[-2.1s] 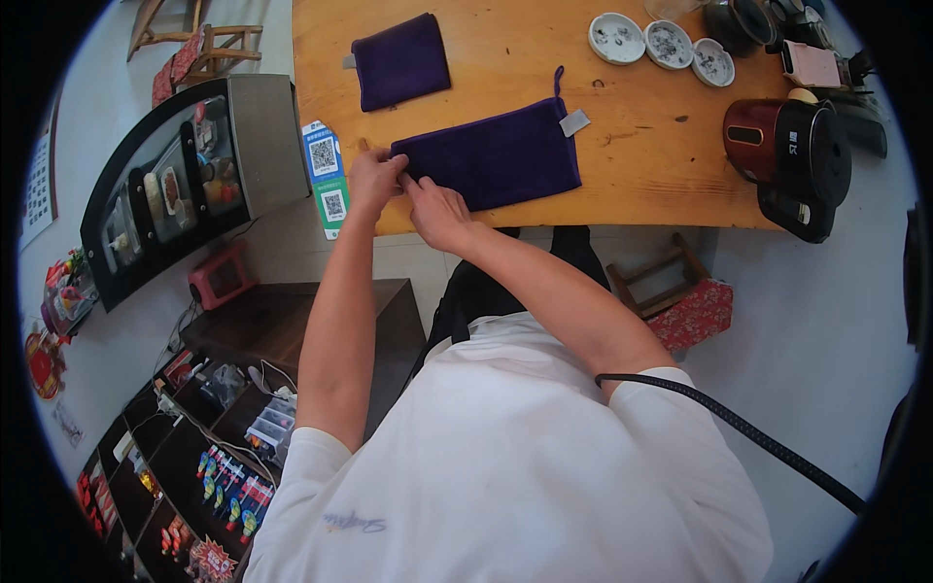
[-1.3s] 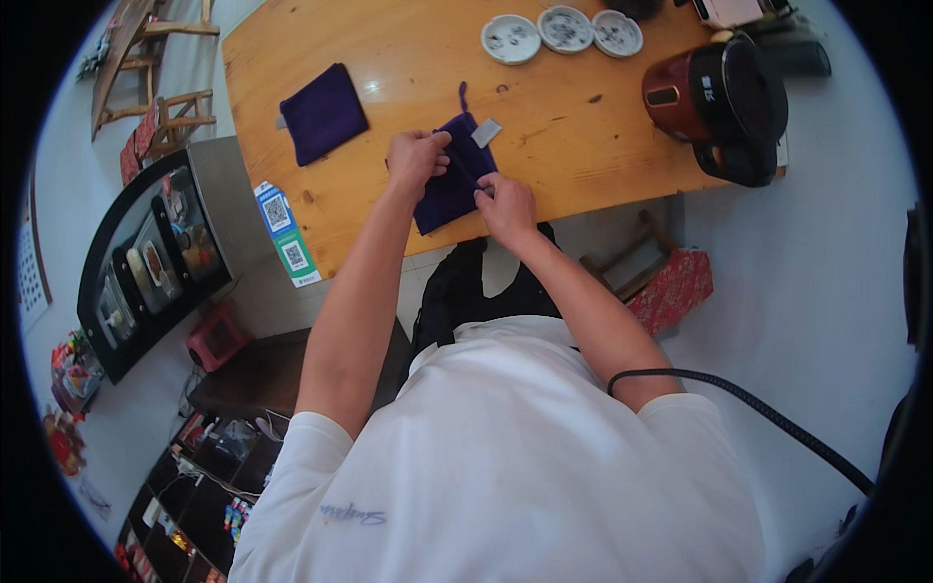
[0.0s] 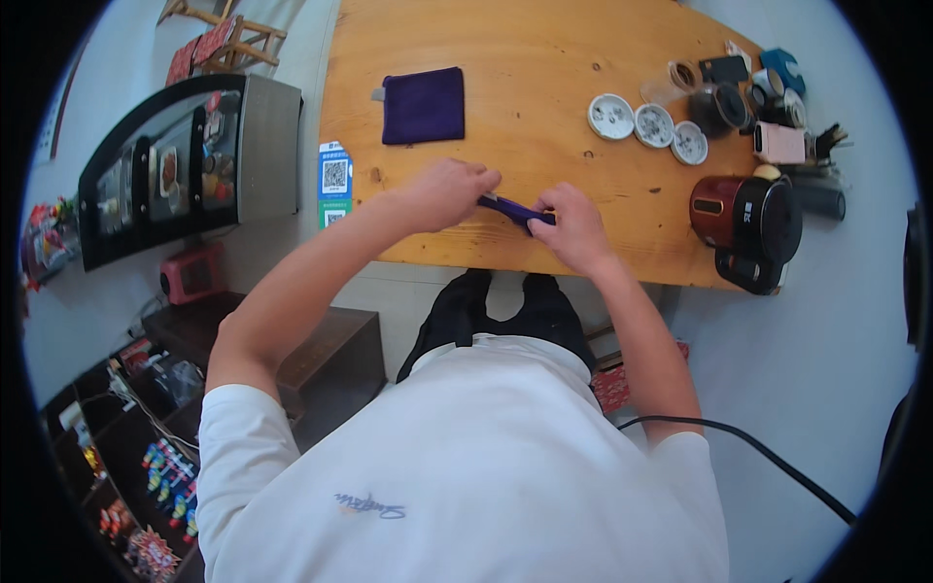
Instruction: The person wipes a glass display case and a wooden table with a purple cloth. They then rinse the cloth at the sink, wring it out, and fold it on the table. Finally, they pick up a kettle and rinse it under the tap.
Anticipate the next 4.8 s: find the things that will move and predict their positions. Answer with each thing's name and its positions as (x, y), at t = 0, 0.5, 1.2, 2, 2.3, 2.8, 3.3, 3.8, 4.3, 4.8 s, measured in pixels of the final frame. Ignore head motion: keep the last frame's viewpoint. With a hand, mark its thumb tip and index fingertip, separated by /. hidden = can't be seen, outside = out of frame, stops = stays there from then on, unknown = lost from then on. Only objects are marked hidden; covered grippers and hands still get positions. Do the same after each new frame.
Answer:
purple cloth: (513, 210) (379, 154) (401, 202) (411, 191) (416, 192) (432, 193) (432, 193) (432, 193) hidden hidden
red and black electric kettle: (746, 222) (746, 222) (746, 222) (746, 222) (746, 222) (746, 222) (744, 212) (679, 357) (562, 501) (532, 551)
left hand: (472, 197)/(478, 191) (380, 190)/(387, 177) (386, 200)/(391, 188) (396, 231)/(410, 199) (390, 183)/(394, 163) (400, 157)/(402, 131) (469, 231)/(468, 222) (569, 278)/(575, 280) (594, 420)/(588, 410) (527, 540)/(514, 534)
right hand: (537, 220)/(543, 213) (456, 178)/(451, 165) (448, 191)/(446, 182) (447, 157)/(447, 148) (452, 170)/(458, 155) (738, 279)/(757, 287) (731, 263)/(737, 259) (630, 411)/(644, 405) (530, 508)/(530, 508) (525, 548)/(519, 548)

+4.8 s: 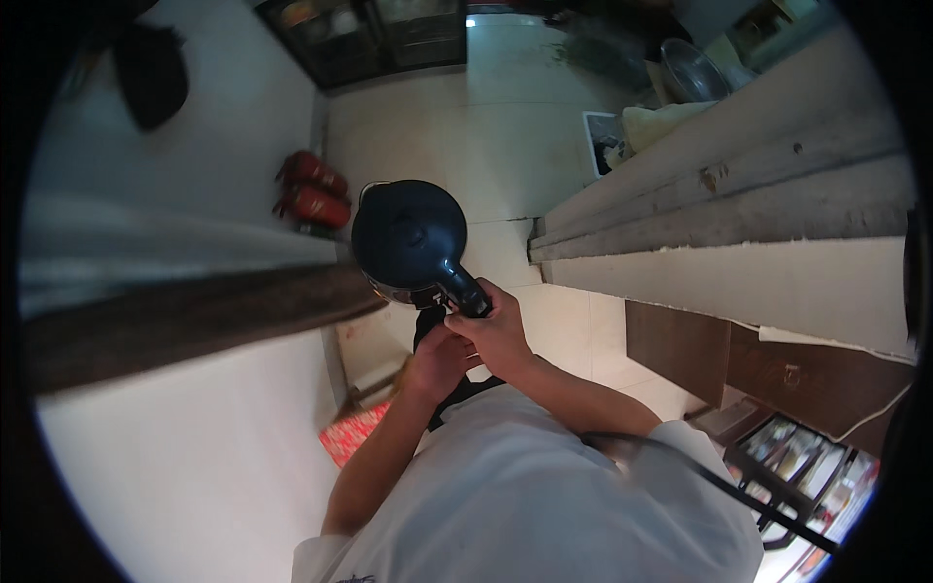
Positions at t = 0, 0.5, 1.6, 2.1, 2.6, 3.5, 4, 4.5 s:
red and black electric kettle: (410, 242) (499, 56) outside outside outside outside outside outside
left hand: (447, 319)/(475, 315) (497, 119)/(510, 122) outside outside outside outside outside outside
right hand: (448, 319)/(458, 306) (490, 101)/(505, 105) outside outside outside outside outside outside

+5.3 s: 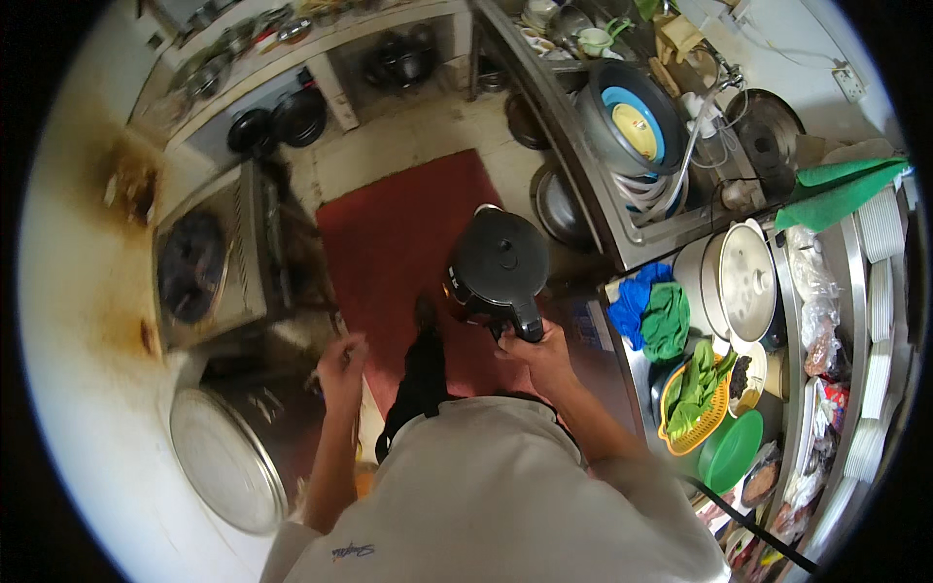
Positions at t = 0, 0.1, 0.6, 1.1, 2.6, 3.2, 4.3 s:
red and black electric kettle: (497, 267) (496, 216) (492, 45) outside (599, 8) outside outside
left hand: (366, 349)/(364, 343) (405, 244)/(405, 225) (494, 36)/(491, 18) outside outside outside outside
right hand: (503, 342)/(508, 333) (493, 291)/(500, 284) (475, 84)/(483, 85) (508, 10)/(516, 16) (586, 14)/(590, 17) outside/(597, 2) outside/(582, 1)

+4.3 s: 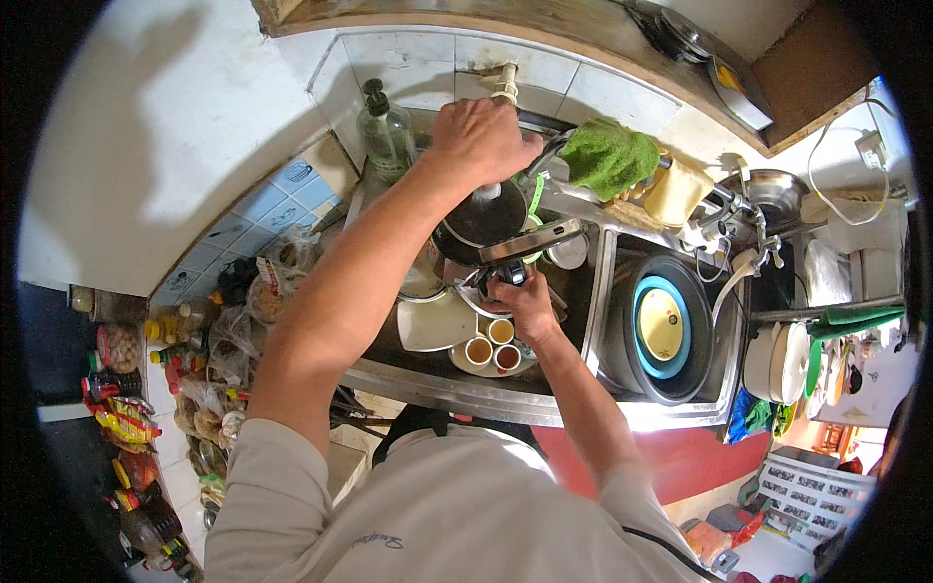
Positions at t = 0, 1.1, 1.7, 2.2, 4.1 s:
red and black electric kettle: (485, 233) (490, 239) (488, 227) (482, 230) (685, 532)
left hand: (540, 140)/(498, 127) (497, 163)/(501, 120) (479, 261)/(482, 226) (478, 245)/(485, 210) (690, 535)/(700, 533)
right hand: (492, 284)/(495, 275) (502, 296)/(504, 289) (502, 300)/(501, 288) (493, 305)/(496, 296) (631, 550)/(641, 542)

